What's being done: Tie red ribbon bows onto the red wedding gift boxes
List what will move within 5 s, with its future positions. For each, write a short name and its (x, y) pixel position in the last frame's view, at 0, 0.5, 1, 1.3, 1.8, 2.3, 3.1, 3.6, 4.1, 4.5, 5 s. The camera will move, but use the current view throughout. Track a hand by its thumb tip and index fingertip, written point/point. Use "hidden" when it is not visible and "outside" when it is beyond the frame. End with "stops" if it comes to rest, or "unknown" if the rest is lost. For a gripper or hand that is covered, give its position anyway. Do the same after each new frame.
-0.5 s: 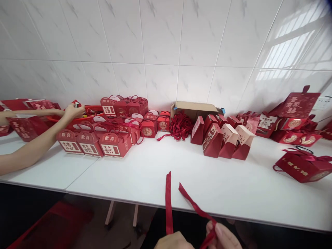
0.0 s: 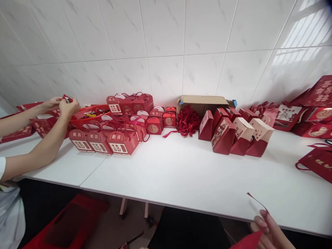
square red gift box with cord handles: (154, 125) (154, 125) (157, 119) (168, 137) (198, 187) (203, 191) (204, 194) (204, 195) (201, 193) (202, 199) (200, 198)
red satin ribbon: hidden (290, 222) (267, 202) (271, 208) (224, 182) (226, 188) (221, 186) (214, 190) (299, 188) (190, 174) (189, 173)

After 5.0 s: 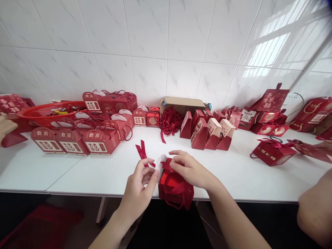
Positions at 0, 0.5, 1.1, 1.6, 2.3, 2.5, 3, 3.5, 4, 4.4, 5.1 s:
red satin ribbon: (169, 167) (166, 166) (145, 167) (163, 174) (163, 174) (163, 174) (174, 170) (180, 170) (181, 171) (176, 167) (177, 167)
red floral tapered gift box: hidden (4, 140) (4, 140) (119, 139) (182, 130) (193, 130) (189, 135) stops
left hand: (158, 171)/(155, 165) (159, 173)/(155, 164) (120, 169)/(119, 167) (122, 150)/(106, 147) (177, 132)/(170, 133) (192, 140)/(184, 134) (159, 158)/(162, 164) (154, 163)/(143, 173) (151, 193)/(156, 191) (151, 181)/(154, 176) (130, 161)/(133, 165)
right hand: (171, 164)/(172, 175) (168, 162)/(170, 174) (195, 163)/(191, 162) (199, 170)/(196, 170) (207, 167)/(202, 172) (206, 167)/(201, 172) (190, 178)/(190, 171) (202, 166)/(207, 180) (206, 181)/(200, 182) (206, 175)/(200, 166) (218, 161)/(218, 157)

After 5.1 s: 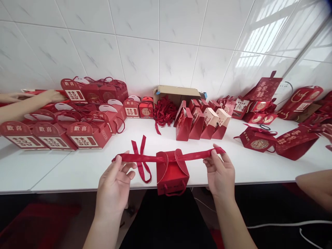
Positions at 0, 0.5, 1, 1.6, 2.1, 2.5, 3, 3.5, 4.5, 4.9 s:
red satin ribbon: (172, 158) (171, 154) (173, 151) (177, 114) (176, 130) (174, 123) (169, 141) (171, 160) (171, 162) (175, 161)
left hand: (122, 155)/(125, 159) (139, 114)/(142, 115) (156, 91)/(167, 89) (185, 103)/(170, 69) (174, 124)/(178, 110) (174, 116)/(176, 104) (136, 130)/(141, 113) (134, 161)/(135, 155) (165, 167)/(155, 165) (165, 163)/(158, 157)
right hand: (214, 150)/(213, 146) (214, 115)/(211, 113) (199, 92)/(192, 95) (188, 102)/(184, 111) (189, 126)/(179, 132) (187, 128)/(176, 126) (218, 137)/(213, 140) (216, 152)/(215, 148) (193, 161)/(199, 171) (203, 158)/(205, 169)

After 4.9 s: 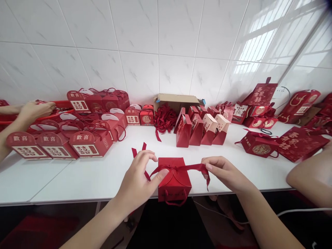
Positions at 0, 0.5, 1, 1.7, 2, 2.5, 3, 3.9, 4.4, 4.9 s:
square red gift box with cord handles: (174, 179) (174, 179) (174, 179) (174, 179) (174, 179) (174, 179) (174, 179) (174, 179) (170, 185) (170, 190)
red satin ribbon: (175, 168) (184, 159) (176, 164) (171, 166) (171, 164) (174, 163) (173, 163) (175, 159) (177, 165) (175, 167)
left hand: (165, 170)/(158, 164) (174, 155)/(168, 150) (161, 163)/(161, 157) (159, 164)/(153, 182) (179, 150)/(177, 162) (174, 165)/(174, 162) (172, 166)/(170, 169) (172, 160)/(171, 159) (173, 167)/(178, 166) (168, 169)/(176, 170)
right hand: (203, 165)/(205, 176) (197, 168)/(192, 160) (179, 164)/(175, 166) (175, 166)/(170, 167) (174, 169)/(169, 171) (174, 165)/(171, 174) (177, 165)/(173, 162) (177, 162)/(174, 169) (186, 164)/(180, 170) (183, 165)/(178, 159)

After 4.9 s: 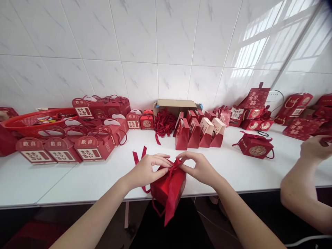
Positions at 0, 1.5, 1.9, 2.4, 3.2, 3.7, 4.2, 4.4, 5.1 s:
red satin ribbon: (173, 168) (164, 171) (164, 172) (165, 175) (167, 177) (167, 176) (170, 172) stops
left hand: (167, 169)/(174, 171) (161, 165)/(166, 164) (163, 163)/(164, 168) (164, 173)/(161, 173) (165, 181)/(158, 178) (166, 170)/(157, 173) (172, 167)/(166, 170) (173, 167)/(167, 170) (173, 177)/(168, 171)
right hand: (181, 166)/(177, 160) (176, 176)/(159, 177) (182, 174)/(163, 184) (180, 170)/(167, 181) (179, 172)/(166, 185) (179, 175)/(167, 184) (178, 166)/(176, 166) (179, 165)/(173, 163) (184, 164)/(180, 164)

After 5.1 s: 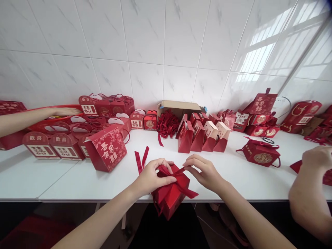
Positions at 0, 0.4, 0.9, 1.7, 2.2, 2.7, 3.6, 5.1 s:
square red gift box with cord handles: (170, 192) (171, 194) (171, 194) (226, 172) (256, 150) stops
red satin ribbon: (174, 178) (174, 177) (176, 177) (228, 162) (258, 142) stops
red satin ribbon: (141, 161) (141, 161) (141, 161) (141, 161) (141, 161) (141, 161) (141, 161) (193, 193)
red floral tapered gift box: (106, 149) (106, 149) (106, 149) (106, 149) (104, 147) (150, 129) (178, 137) (178, 137)
left hand: (177, 181)/(171, 174) (176, 174)/(172, 175) (178, 177)/(170, 179) (144, 162)/(126, 144) (113, 153)/(90, 142) (155, 135)/(147, 131) (174, 150)/(174, 142) outside/(148, 239)
right hand: (188, 168)/(184, 168) (187, 169)/(185, 167) (189, 169)/(194, 169) (226, 178)/(247, 160) (236, 154)/(258, 149) (214, 177)/(215, 167) (213, 177)/(213, 170) (203, 171)/(203, 172)

